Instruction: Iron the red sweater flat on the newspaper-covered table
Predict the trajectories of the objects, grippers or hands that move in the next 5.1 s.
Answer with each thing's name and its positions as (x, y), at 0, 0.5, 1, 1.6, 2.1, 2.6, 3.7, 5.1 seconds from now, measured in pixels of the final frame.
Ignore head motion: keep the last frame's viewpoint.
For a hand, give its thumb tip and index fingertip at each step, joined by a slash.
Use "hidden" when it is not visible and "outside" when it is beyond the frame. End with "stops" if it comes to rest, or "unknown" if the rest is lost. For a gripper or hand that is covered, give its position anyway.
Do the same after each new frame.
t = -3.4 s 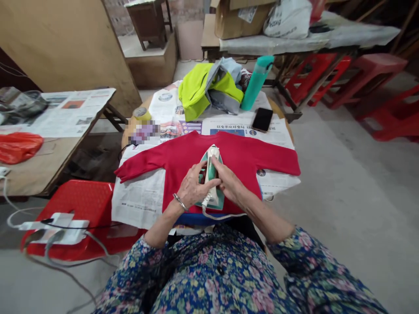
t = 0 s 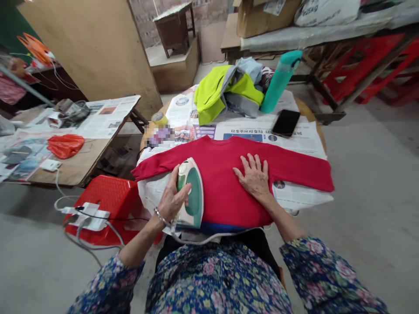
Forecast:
green and white clothes iron: (189, 194) (186, 182) (187, 172) (193, 174) (191, 172) (200, 180) (190, 173) (197, 170)
left hand: (193, 182)/(182, 164) (190, 167)/(178, 153) (190, 157)/(180, 142) (199, 164)/(191, 145) (195, 158)/(185, 142) (206, 173)/(202, 151) (192, 160)/(185, 145) (201, 158)/(193, 141)

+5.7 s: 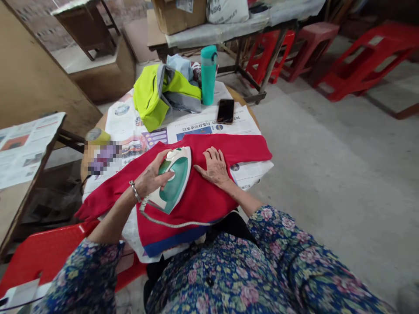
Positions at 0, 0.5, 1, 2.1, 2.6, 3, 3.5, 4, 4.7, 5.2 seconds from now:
left hand: (176, 174)/(174, 151) (176, 167)/(177, 144) (170, 171)/(163, 149) (179, 171)/(176, 147) (180, 170)/(176, 148) (180, 170)/(172, 148) stops
right hand: (193, 164)/(200, 154) (191, 164)/(199, 155) (193, 164)/(193, 156) (193, 165)/(194, 157) (193, 164)/(195, 157) (194, 164)/(195, 156) (197, 163)/(196, 156) (196, 163)/(197, 156) (197, 163)/(196, 156) (201, 161)/(199, 160)

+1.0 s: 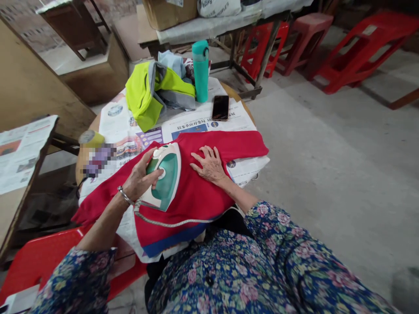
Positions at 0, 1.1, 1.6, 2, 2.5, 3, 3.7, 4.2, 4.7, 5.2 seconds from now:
green and white clothes iron: (163, 178) (171, 175) (170, 176) (168, 177) (169, 177) (169, 177) (169, 177) (169, 176) (161, 176) (175, 185)
left hand: (165, 171)/(158, 149) (174, 171)/(171, 146) (176, 170)/(171, 147) (175, 170)/(167, 148) (175, 169)/(167, 147) (175, 169)/(167, 148) (174, 168)/(167, 147) (175, 170)/(166, 148) (162, 167)/(155, 147) (178, 178)/(170, 154)
right hand: (190, 163)/(189, 154) (189, 164)/(190, 156) (190, 163)/(191, 155) (191, 163)/(191, 155) (193, 162)/(192, 155) (193, 162)/(193, 155) (193, 162)/(193, 154) (197, 159)/(195, 159) (201, 159)/(195, 157) (204, 165)/(202, 152)

